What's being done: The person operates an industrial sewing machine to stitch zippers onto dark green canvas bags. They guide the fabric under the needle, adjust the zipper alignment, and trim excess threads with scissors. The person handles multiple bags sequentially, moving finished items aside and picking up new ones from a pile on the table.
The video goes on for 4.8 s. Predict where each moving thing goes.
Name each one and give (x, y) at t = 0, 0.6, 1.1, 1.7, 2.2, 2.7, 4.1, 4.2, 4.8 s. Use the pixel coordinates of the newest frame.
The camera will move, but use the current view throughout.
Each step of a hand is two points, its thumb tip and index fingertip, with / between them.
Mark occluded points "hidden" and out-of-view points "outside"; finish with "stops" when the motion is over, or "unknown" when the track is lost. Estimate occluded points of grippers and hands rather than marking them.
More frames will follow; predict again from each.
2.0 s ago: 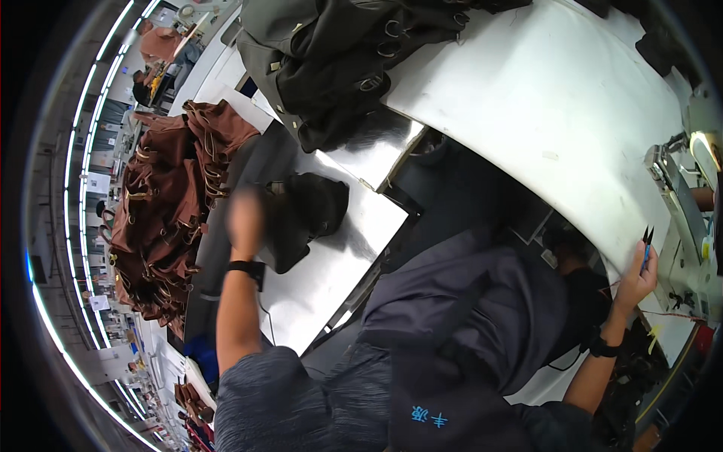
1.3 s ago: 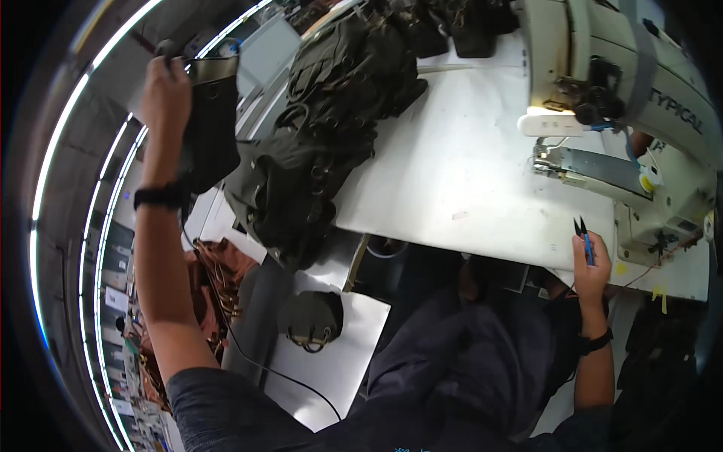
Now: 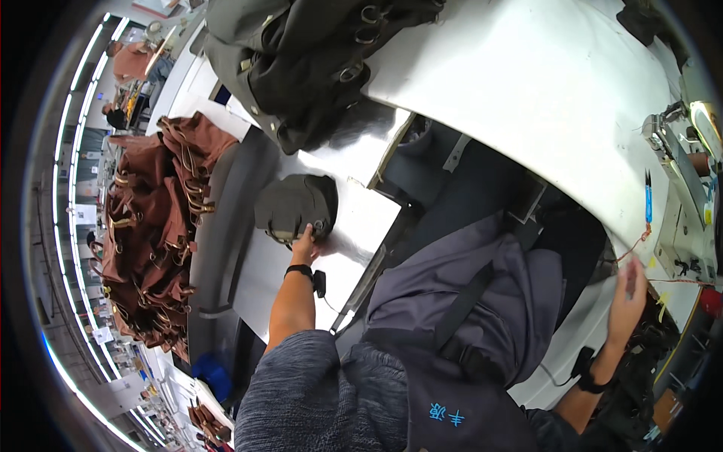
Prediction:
dark green canvas bag: (296, 207) (299, 200) (291, 235) (587, 318) (558, 97) (524, 94) (558, 75) (563, 77) (558, 81)
left hand: (307, 225)/(314, 237) (300, 225)/(302, 228) (268, 234)/(269, 227) (306, 146)/(428, 84) (477, 56)/(520, 38) (445, 107)/(449, 51) (529, 88)/(560, 98) (538, 90)/(573, 106) (546, 118)/(566, 134)
right hand: (625, 271)/(635, 256) (506, 306)/(516, 276) outside (565, 358)/(606, 304) (574, 194)/(568, 177) (556, 165)/(526, 163) (598, 208)/(610, 194) (594, 197)/(609, 179) (591, 175)/(582, 176)

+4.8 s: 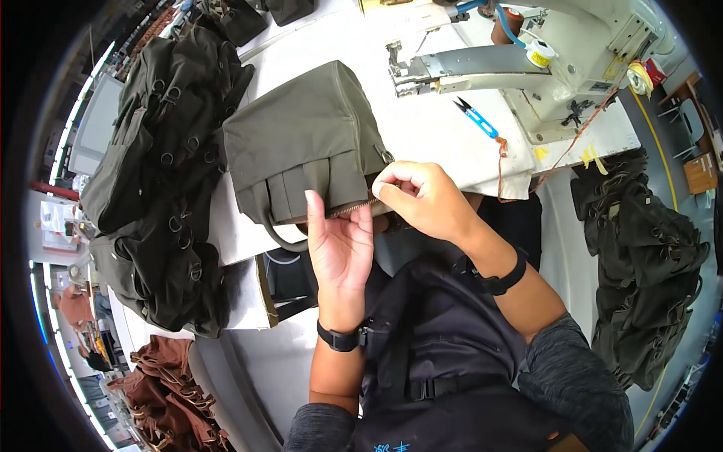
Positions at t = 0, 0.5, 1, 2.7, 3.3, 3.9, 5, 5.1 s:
dark green canvas bag: (303, 145) (281, 106) (306, 66) (317, 74) (323, 71) (321, 74) (335, 84) (330, 85)
left hand: (306, 193)/(334, 181) (291, 92)/(313, 81) (341, 30)/(354, 20) (359, 69)/(379, 56) (382, 67)/(399, 60) (367, 77)/(371, 69) (379, 83)/(380, 67) (376, 82)/(380, 71)
right hand: (378, 188)/(377, 193) (429, 127)/(429, 101) (422, 64)/(420, 59) (419, 57)/(418, 49) (419, 55)/(420, 52) (410, 53)/(418, 43) (410, 51)/(420, 41) (412, 48)/(424, 41)

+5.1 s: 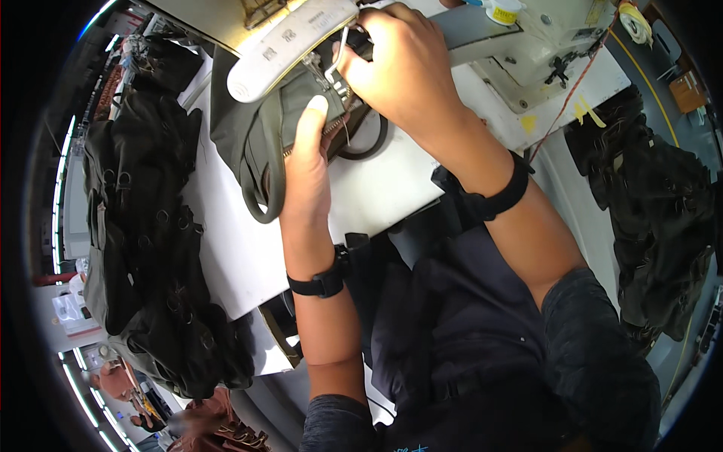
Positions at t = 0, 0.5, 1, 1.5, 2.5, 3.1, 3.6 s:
dark green canvas bag: (265, 122) (285, 127) (276, 113) (261, 117) (279, 115) (243, 126) (252, 114)
left hand: (315, 102)/(318, 85) (346, 197)/(336, 190) (308, 150)/(324, 107) (314, 142)/(339, 106) (372, 158)/(392, 125) (309, 143)/(325, 114) (313, 139)/(331, 108)
right hand: (345, 48)/(357, 34) (347, 145)/(349, 140) (358, 139)/(359, 143) (363, 139)/(363, 150) unknown

